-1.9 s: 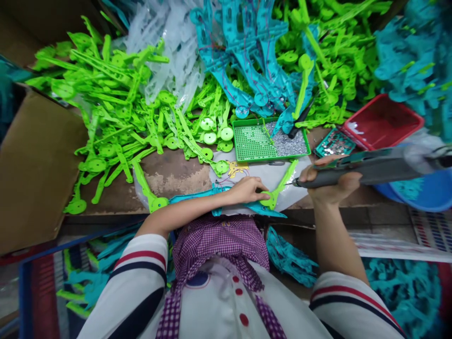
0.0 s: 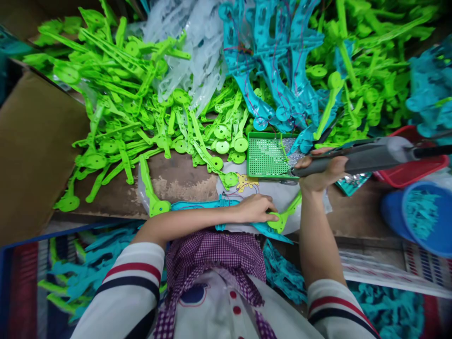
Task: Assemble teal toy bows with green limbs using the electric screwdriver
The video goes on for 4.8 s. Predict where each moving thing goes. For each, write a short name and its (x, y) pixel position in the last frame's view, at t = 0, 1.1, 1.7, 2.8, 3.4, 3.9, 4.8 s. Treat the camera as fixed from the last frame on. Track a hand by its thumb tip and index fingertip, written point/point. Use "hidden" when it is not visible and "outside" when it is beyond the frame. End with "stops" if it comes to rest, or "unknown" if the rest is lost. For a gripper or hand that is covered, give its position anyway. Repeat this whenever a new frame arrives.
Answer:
grey electric screwdriver: (357, 157) hidden hidden (336, 218) hidden hidden hidden
teal bow body with green limbs: (225, 207) (224, 205) (225, 205) (225, 214) (222, 220) (225, 218) (221, 216)
left hand: (278, 220)/(277, 214) (277, 213)/(280, 208) (280, 214)/(281, 210) (232, 202)/(233, 200) (228, 206)/(240, 203) (235, 207)/(238, 206) (225, 220)/(223, 216)
right hand: (345, 157)/(315, 155) (409, 300)/(340, 235) (345, 261)/(315, 226) (274, 217)/(296, 201) (234, 231)/(233, 218) (232, 237)/(232, 232) (216, 202)/(215, 203)

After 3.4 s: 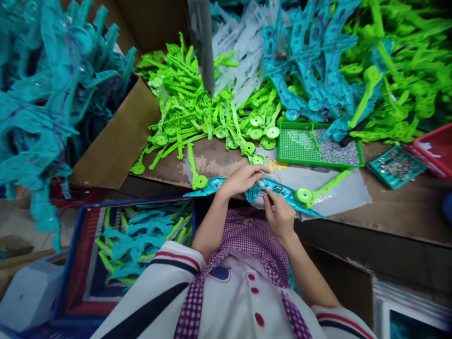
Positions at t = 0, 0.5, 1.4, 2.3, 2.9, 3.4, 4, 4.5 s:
left hand: (260, 177)/(271, 176) (265, 182)/(267, 183) (255, 191)/(252, 190) (253, 193)/(252, 192) (256, 188)/(258, 189) (252, 178)/(248, 179) (256, 190)/(259, 195) (255, 179)/(251, 181)
right hand: (264, 199)/(263, 189) (261, 205)/(261, 203) (248, 174)/(247, 176) (244, 175)/(243, 176) (250, 154)/(246, 155) (247, 192)/(248, 189) (255, 165)/(258, 172) (251, 191)/(250, 189)

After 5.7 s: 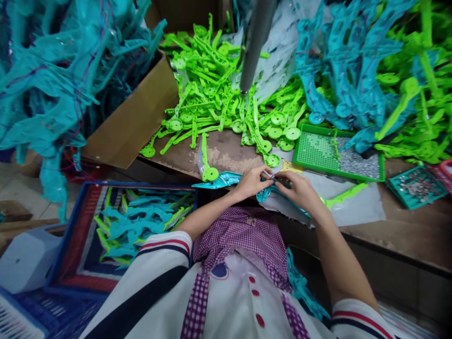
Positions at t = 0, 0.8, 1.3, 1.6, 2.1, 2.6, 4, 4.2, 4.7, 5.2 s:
left hand: (272, 183)/(272, 177) (275, 197)/(276, 186) (269, 205)/(278, 193) (266, 204)/(278, 194) (263, 202)/(279, 196) (253, 203)/(257, 192) (273, 181)/(284, 187) (275, 187)/(281, 191) (273, 186)/(284, 193) (269, 185)/(281, 192)
right hand: (276, 182)/(273, 179) (275, 183)/(271, 180) (277, 182)/(273, 180) (277, 181)/(273, 181) (275, 183)/(273, 181) (274, 182)/(277, 181) (298, 197)/(296, 192) (295, 201)/(292, 193) (298, 202)/(294, 198) (294, 205)/(291, 198)

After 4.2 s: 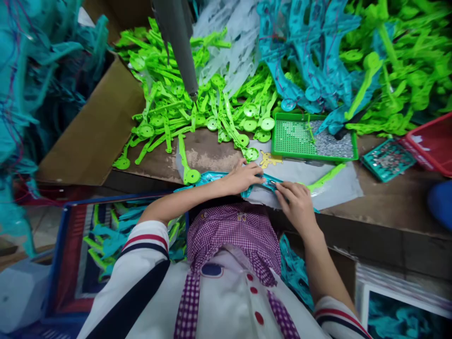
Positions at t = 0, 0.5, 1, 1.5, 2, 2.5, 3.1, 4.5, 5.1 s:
right hand: (277, 192)/(273, 185) (279, 194)/(276, 189) (276, 197)/(273, 190) (274, 197)/(271, 190) (276, 187)/(272, 181) (269, 165)/(267, 166) (264, 178)/(265, 179) (265, 178)/(264, 179) (266, 175)/(267, 175)

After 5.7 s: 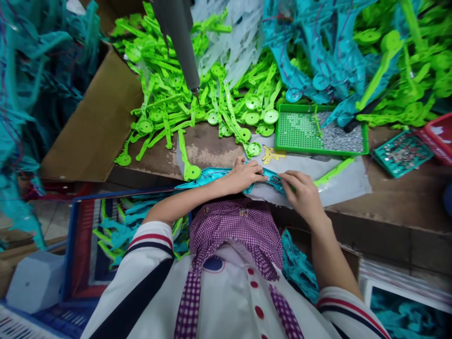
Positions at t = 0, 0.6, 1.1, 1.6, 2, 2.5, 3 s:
right hand: (282, 181)/(276, 176) (280, 195)/(276, 183) (287, 196)/(289, 184) (286, 195)/(288, 183) (285, 195)/(285, 186) (284, 197)/(285, 187) (314, 190)/(312, 182)

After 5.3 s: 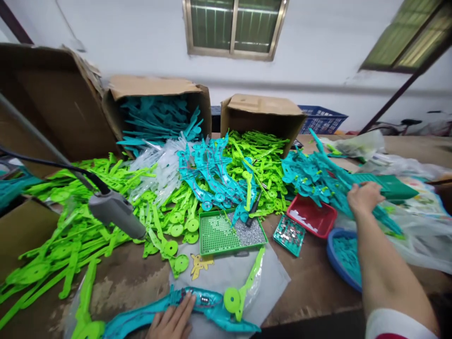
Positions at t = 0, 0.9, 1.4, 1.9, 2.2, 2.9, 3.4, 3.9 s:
teal bow body with green limbs: (178, 303) (174, 308) (175, 312) (180, 307) (179, 310) (187, 314) stops
teal bow cover shell: (350, 184) (294, 216) (268, 253) (231, 306) (181, 297) stops
left hand: (180, 317)/(197, 300) (196, 317)/(196, 305) (198, 328)/(198, 301) (210, 331)/(203, 299) (216, 337)/(203, 311) (215, 338)/(202, 302) stops
right hand: (351, 184)/(356, 183) (310, 241)/(314, 239) unknown

